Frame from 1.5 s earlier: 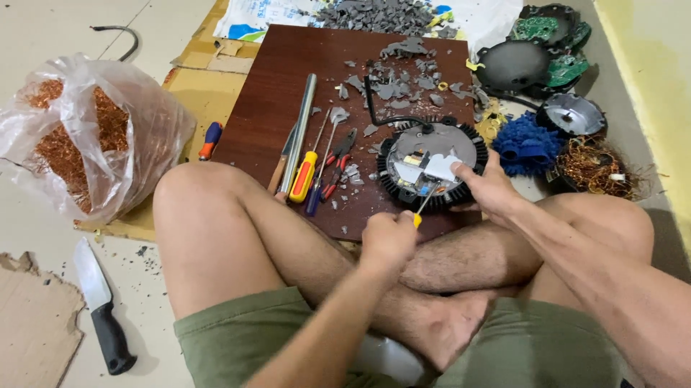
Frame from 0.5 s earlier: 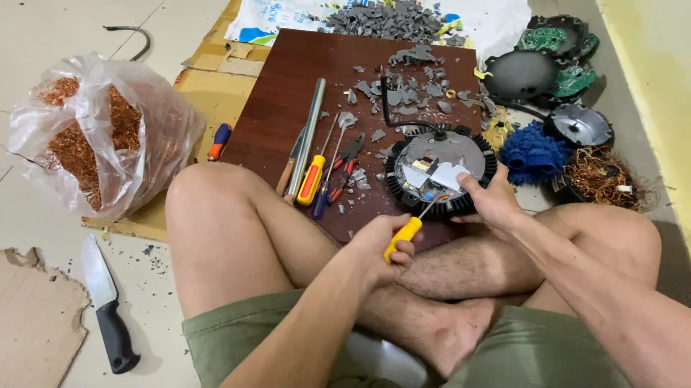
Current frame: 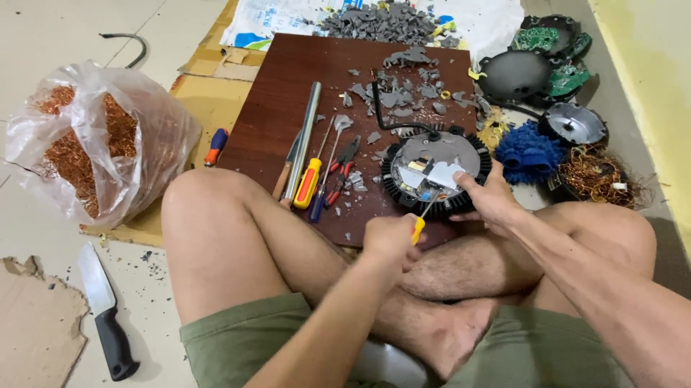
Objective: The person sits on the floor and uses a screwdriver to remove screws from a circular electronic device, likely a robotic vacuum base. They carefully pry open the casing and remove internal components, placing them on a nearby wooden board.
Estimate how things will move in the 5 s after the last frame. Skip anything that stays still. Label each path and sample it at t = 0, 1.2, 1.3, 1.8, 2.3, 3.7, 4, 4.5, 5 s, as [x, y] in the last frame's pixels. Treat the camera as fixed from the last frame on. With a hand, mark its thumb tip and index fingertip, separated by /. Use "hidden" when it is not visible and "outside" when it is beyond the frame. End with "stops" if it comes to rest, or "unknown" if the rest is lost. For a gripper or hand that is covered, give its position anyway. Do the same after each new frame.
yellow and red screwdriver: [420, 222] [411, 219] [413, 219] [419, 223] [417, 223] [411, 229] [406, 225] [416, 232] [417, 232]
left hand: [409, 216]/[415, 228] [409, 232]/[396, 226] [411, 226]/[400, 217] [429, 241]/[415, 235] [405, 221]/[418, 230] [399, 227]/[411, 238] [404, 238]/[390, 228] [401, 235]/[418, 245] [407, 228]/[407, 240]

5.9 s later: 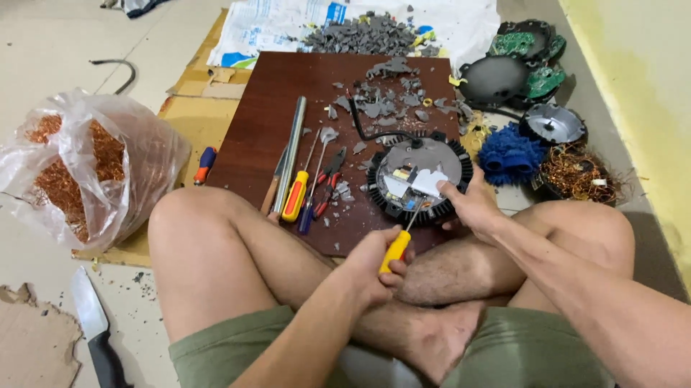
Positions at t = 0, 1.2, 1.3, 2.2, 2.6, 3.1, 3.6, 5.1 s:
yellow and red screwdriver: [405, 236] [401, 230] [401, 231] [400, 233] [402, 234] [394, 224] [387, 228] [393, 243]
left hand: [395, 227]/[407, 247] [393, 225]/[398, 242] [389, 228]/[399, 239] [408, 252]/[383, 243] [394, 227]/[400, 237] [398, 230]/[388, 228] [392, 238]/[387, 231] [384, 233]/[392, 254]
right hand: [440, 180]/[471, 164] [438, 177]/[467, 162] [440, 178]/[468, 163] [442, 178]/[470, 164] [440, 181]/[469, 165] [443, 141]/[471, 134] [441, 162]/[467, 153] [443, 167]/[469, 156]

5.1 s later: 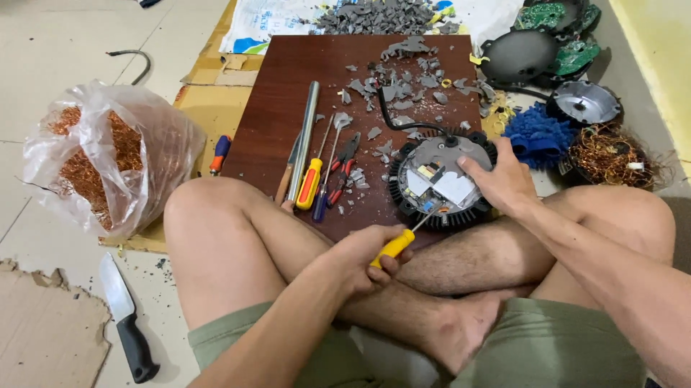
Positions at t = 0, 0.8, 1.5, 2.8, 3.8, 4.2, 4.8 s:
yellow and red screwdriver: [408, 235] [401, 226] stops
left hand: [399, 225]/[407, 246] [394, 242]/[386, 231] [401, 235]/[387, 238] [399, 232]/[382, 223] [396, 218]/[403, 236] [396, 234]/[387, 227] [399, 244]/[388, 229]

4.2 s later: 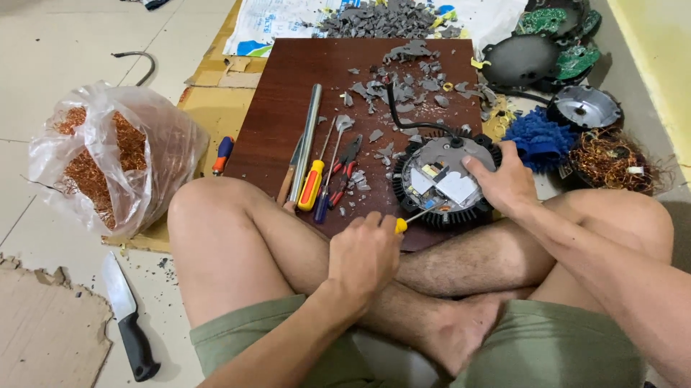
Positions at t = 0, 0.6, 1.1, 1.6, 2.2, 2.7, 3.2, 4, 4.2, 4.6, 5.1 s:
yellow and red screwdriver: [402, 224] [403, 226] [403, 223] [409, 230] [401, 220] [405, 212] [406, 212] [416, 227] [414, 233] [407, 227] [408, 223]
left hand: [396, 236]/[387, 230] [399, 246]/[388, 231] [407, 235]/[384, 224] [394, 222]/[394, 235] [403, 228]/[399, 220] [407, 220]/[406, 213] [406, 219]/[406, 215] [415, 221]/[415, 232] [416, 229]/[410, 246] [409, 232]/[399, 244] [407, 231]/[395, 230]

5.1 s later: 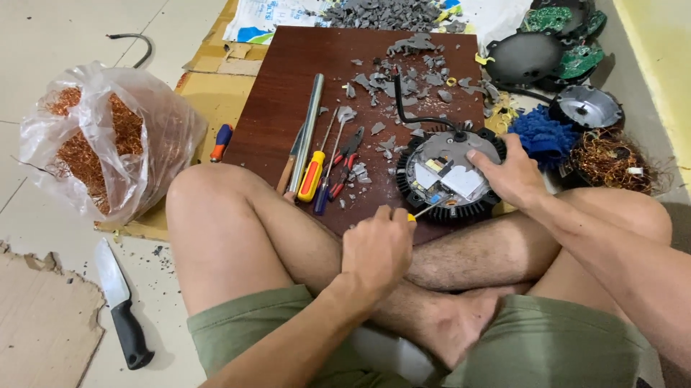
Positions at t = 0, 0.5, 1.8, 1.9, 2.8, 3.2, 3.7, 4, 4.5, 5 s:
yellow and red screwdriver: [411, 219] [407, 226] [417, 227] [414, 223] [410, 202] [411, 177] [394, 199] [391, 197] [391, 193] [394, 185]
left hand: [410, 226]/[397, 226] [405, 240]/[387, 224] [421, 218]/[410, 234] [419, 238]/[398, 225] [411, 207]/[411, 200] [410, 153]/[405, 151] [389, 182]/[383, 186] [385, 181]/[380, 186] [375, 158]/[372, 172] [382, 145]/[376, 159]

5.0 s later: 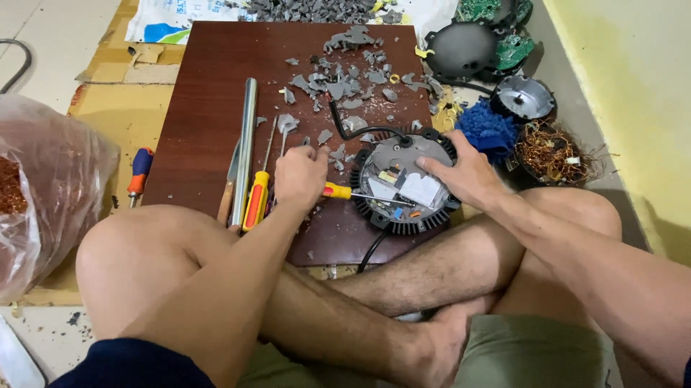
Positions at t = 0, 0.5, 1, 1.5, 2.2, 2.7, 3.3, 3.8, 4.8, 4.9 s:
yellow and red screwdriver: [343, 193] [349, 190] [365, 239] [368, 240] [371, 244] [372, 243] [371, 241] [377, 240] [384, 246] [379, 242]
left hand: [325, 151]/[322, 167] [342, 153]/[329, 166] [366, 248]/[361, 239] [369, 250]/[366, 241] [374, 254]/[369, 250] [374, 252]/[371, 250] [371, 249]/[369, 247] [375, 249]/[372, 248] [374, 243]/[386, 256] [373, 230]/[377, 248]
right hand: [418, 161]/[440, 138] [417, 156]/[436, 136] [425, 154]/[451, 137] [423, 152]/[452, 138] [424, 152]/[450, 136] [425, 153]/[451, 138] [424, 152]/[451, 138] [421, 153]/[449, 137] [424, 156]/[453, 141] [428, 156]/[456, 141]

